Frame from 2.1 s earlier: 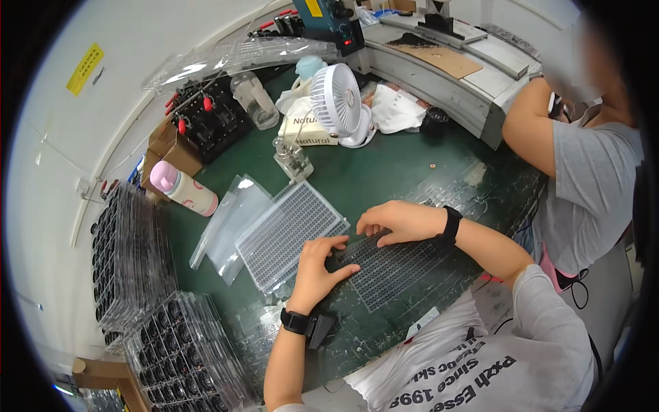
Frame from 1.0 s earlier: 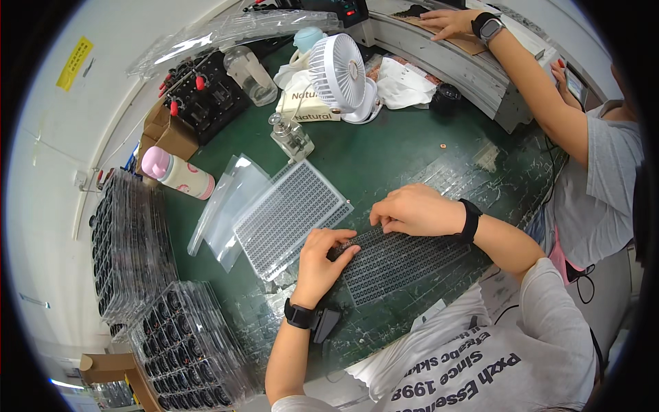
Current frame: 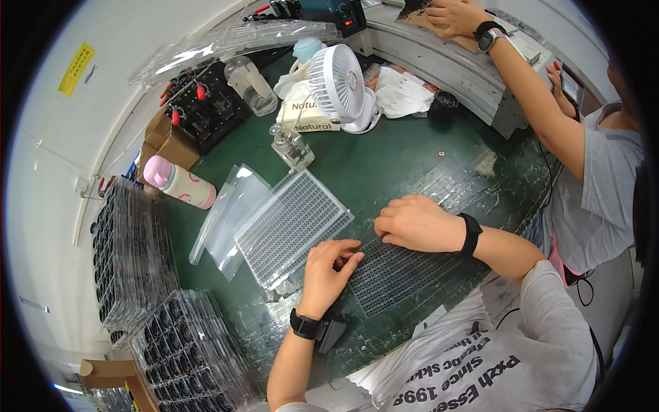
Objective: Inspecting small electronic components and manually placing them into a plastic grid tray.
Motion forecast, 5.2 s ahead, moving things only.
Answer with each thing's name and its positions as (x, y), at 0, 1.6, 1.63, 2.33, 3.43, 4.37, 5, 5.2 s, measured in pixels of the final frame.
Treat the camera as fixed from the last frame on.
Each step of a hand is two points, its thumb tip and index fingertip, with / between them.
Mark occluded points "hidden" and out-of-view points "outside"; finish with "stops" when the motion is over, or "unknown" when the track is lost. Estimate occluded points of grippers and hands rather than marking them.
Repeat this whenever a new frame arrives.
left hand: (360, 256)/(356, 245) (362, 259)/(354, 259) (361, 259)/(354, 259) (362, 260)/(354, 260) (359, 261)/(351, 262) (366, 261)/(359, 262) stops
right hand: (387, 242)/(388, 232) (372, 253)/(371, 243) (372, 253)/(371, 243) (372, 254)/(371, 241) (372, 253)/(372, 247) (381, 254)/(379, 248) stops

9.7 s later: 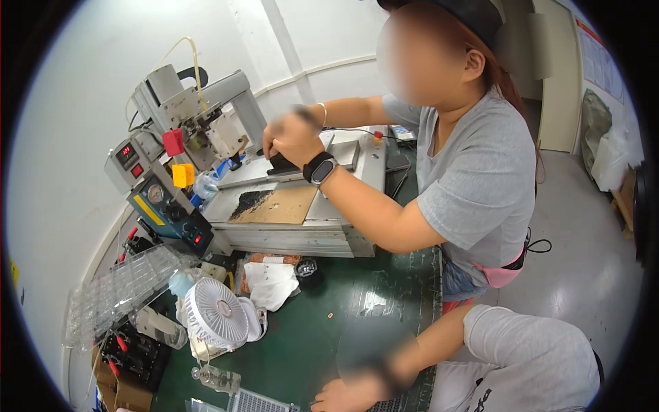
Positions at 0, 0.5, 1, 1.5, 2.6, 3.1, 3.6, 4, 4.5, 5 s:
round black watch case: hidden hidden hidden hidden (365, 321) (365, 321) (374, 319) (371, 322) outside outside
tiny black gasket: hidden hidden hidden hidden hidden hidden hidden hidden (296, 389) (308, 397)
left hand: outside outside outside outside outside (386, 389)/(382, 376) (358, 318)/(352, 322) (356, 327)/(342, 320) outside/(290, 403) (294, 410)/(299, 401)
right hand: outside outside/(327, 411) outside/(332, 411) (342, 409)/(336, 406) (344, 407)/(339, 405) (311, 397)/(311, 391) (295, 388)/(294, 384) (299, 383)/(297, 377) (296, 384)/(294, 389) (306, 389)/(306, 399)

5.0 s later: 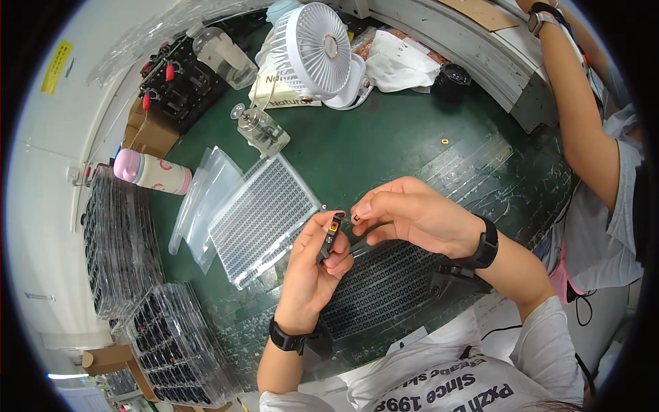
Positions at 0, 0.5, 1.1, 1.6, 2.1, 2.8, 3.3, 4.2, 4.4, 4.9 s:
round black watch case: (329, 237) (331, 239) (338, 244) (340, 245) (341, 244) (333, 238) (333, 243) (319, 245) (321, 244) (318, 268)
tiny black gasket: (355, 217) (356, 222) (349, 229) (351, 231) (351, 230) hidden hidden hidden hidden hidden
left hand: (322, 221)/(336, 213) (324, 224)/(337, 214) (331, 224)/(342, 216) (336, 226)/(346, 217) (336, 226)/(346, 217) (324, 221)/(330, 209) (328, 231)/(327, 216) (313, 225)/(316, 217) stops
right hand: (364, 205)/(351, 218) (363, 211)/(352, 222) (359, 233)/(356, 230) (360, 234)/(357, 231) (361, 233)/(358, 230) (357, 242)/(361, 222) (356, 251)/(364, 232) (336, 247)/(331, 232) (338, 245)/(330, 229) (339, 256)/(323, 239)

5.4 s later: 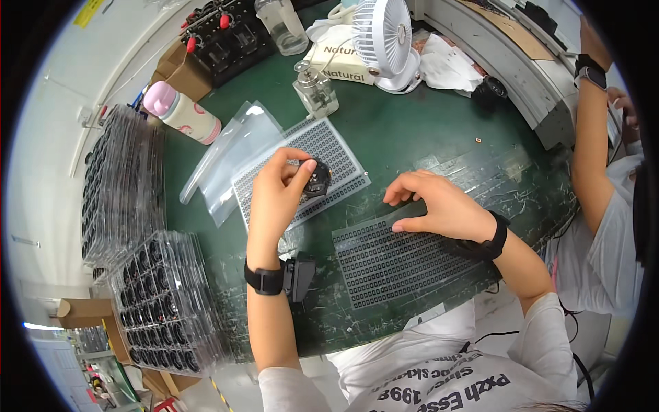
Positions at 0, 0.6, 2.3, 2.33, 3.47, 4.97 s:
clear sheet of small black gaskets: (404, 254) (417, 254) (420, 259) (420, 259) (426, 256) (422, 242)
left hand: (311, 162)/(305, 158) (395, 239)/(385, 212) (377, 241)/(356, 227) (376, 241)/(353, 226) (375, 235)/(383, 222) (391, 249)/(393, 221)
right hand: (397, 233)/(391, 201) (418, 219)/(409, 198) (405, 221)/(408, 214) (405, 220)/(408, 214) (432, 211)/(436, 205) (449, 252)/(447, 240)

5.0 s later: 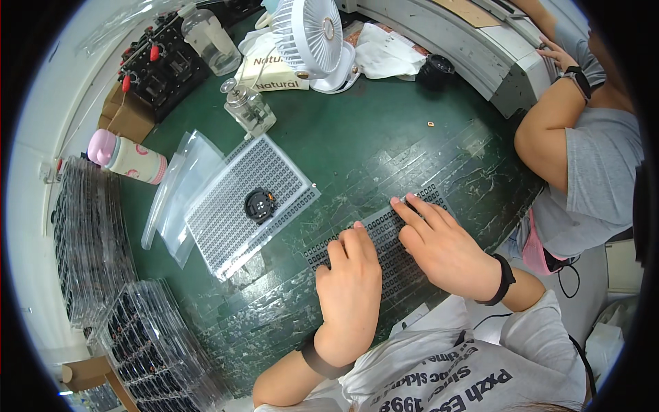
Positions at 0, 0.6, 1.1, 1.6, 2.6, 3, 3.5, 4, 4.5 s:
left hand: (355, 259)/(351, 229) (360, 258)/(356, 225) (364, 262)/(352, 229) (359, 260)/(351, 228) (359, 251)/(370, 212) (356, 260)/(356, 222) (401, 279)/(374, 223) (401, 274)/(368, 218) (398, 273)/(366, 216)
right hand: (418, 248)/(413, 236) (432, 233)/(430, 228) (435, 222)/(435, 218) (438, 224)/(439, 220) (409, 176)/(405, 163) (338, 170)/(339, 177) (344, 168)/(339, 175) (343, 169)/(340, 177) (340, 172)/(341, 177)

